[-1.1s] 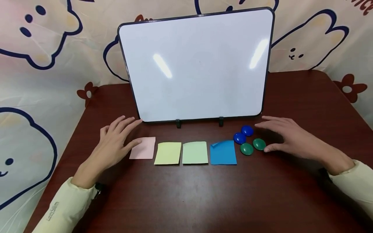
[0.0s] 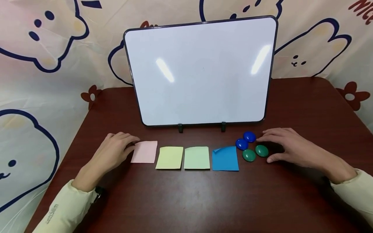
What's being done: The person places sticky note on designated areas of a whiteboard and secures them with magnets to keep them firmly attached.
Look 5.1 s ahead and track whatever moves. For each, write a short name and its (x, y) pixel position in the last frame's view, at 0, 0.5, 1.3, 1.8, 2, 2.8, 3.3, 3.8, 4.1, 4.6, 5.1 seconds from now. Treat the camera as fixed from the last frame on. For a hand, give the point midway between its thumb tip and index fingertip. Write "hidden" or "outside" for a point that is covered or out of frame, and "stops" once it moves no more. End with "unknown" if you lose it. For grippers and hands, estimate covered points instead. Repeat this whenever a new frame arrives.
pink sticky note: (145, 152) (144, 154) (142, 150) (143, 138) (142, 137) (143, 130) (139, 132) (142, 128) (145, 125) (146, 120) (148, 120)
round green magnet: (262, 151) (262, 151) (263, 147) (265, 142) (265, 140) (266, 138) (266, 136) (267, 135) (266, 134) (264, 131) (262, 131)
left hand: (132, 145) (131, 147) (130, 140) (127, 130) (127, 129) (128, 123) (127, 120) (128, 117) (129, 115) (130, 111) (133, 109)
right hand: (257, 152) (257, 153) (258, 148) (260, 143) (260, 142) (263, 139) (262, 137) (263, 136) (262, 134) (261, 133) (258, 133)

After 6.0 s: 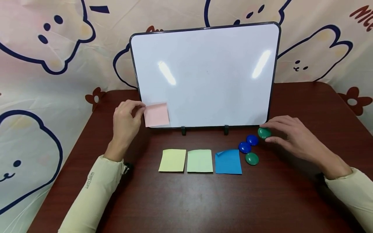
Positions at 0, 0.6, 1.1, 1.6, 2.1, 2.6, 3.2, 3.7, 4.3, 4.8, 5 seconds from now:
pink sticky note: (157, 115) (162, 110) stops
round green magnet: (264, 133) (263, 133) (262, 133) (260, 132) (255, 129) (248, 125) (241, 121) (233, 119) (229, 117) (225, 115) (222, 113)
left hand: (140, 106) (147, 101) (148, 100) stops
right hand: (261, 135) (260, 135) (259, 135) (258, 135) (252, 130) (245, 127) (237, 122) (230, 121) (226, 119) (222, 117) (218, 116)

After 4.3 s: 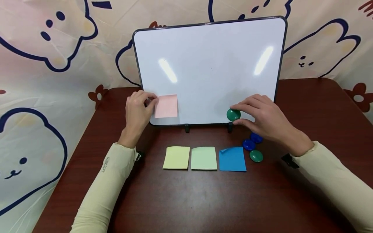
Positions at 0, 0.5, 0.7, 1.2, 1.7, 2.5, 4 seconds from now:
round green magnet: (234, 115) (229, 112) (226, 111) (212, 110) (202, 112) (192, 116) (186, 102)
right hand: (231, 116) (226, 115) (223, 113) (209, 112) (198, 114) (188, 118) (182, 103)

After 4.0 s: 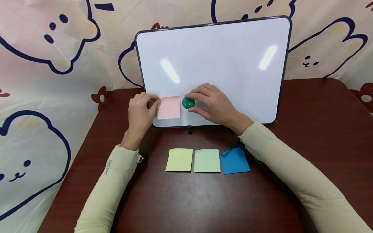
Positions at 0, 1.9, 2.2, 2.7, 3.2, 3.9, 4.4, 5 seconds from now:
round green magnet: (188, 103) (178, 102) (176, 101) (173, 100) (170, 101) stops
right hand: (184, 104) (173, 104) (172, 102) (168, 101) (166, 101) stops

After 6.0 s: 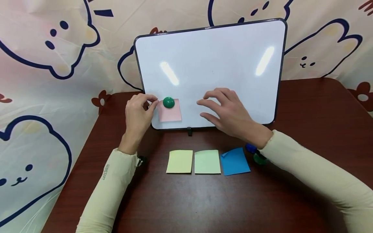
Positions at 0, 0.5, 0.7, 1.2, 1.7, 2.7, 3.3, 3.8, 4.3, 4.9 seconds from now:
round blue magnet: (260, 138) (260, 138) (260, 138) (260, 138) (260, 138) (260, 138) (265, 142) (266, 143) stops
left hand: (153, 99) (156, 106) (158, 109) (167, 121) (168, 135) (171, 147) (169, 150) stops
right hand: (196, 109) (218, 113) (226, 120) (245, 132) (257, 137) (257, 141) (257, 143) (258, 144) stops

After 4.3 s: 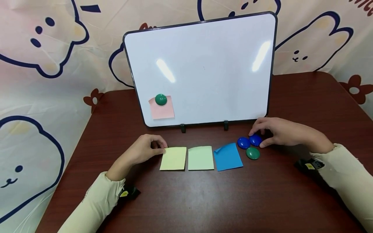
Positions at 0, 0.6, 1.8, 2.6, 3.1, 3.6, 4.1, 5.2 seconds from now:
yellow sticky note: (174, 159) (174, 159) (168, 161) (171, 143) (171, 144) (173, 140) (177, 134) (185, 119)
round blue magnet: (255, 140) (255, 141) (256, 128) (249, 132) stops
left hand: (161, 151) (162, 151) (160, 148) (157, 134) (159, 132) (161, 128) (162, 124) (170, 111)
right hand: (250, 141) (251, 143) (251, 129) (246, 134) stops

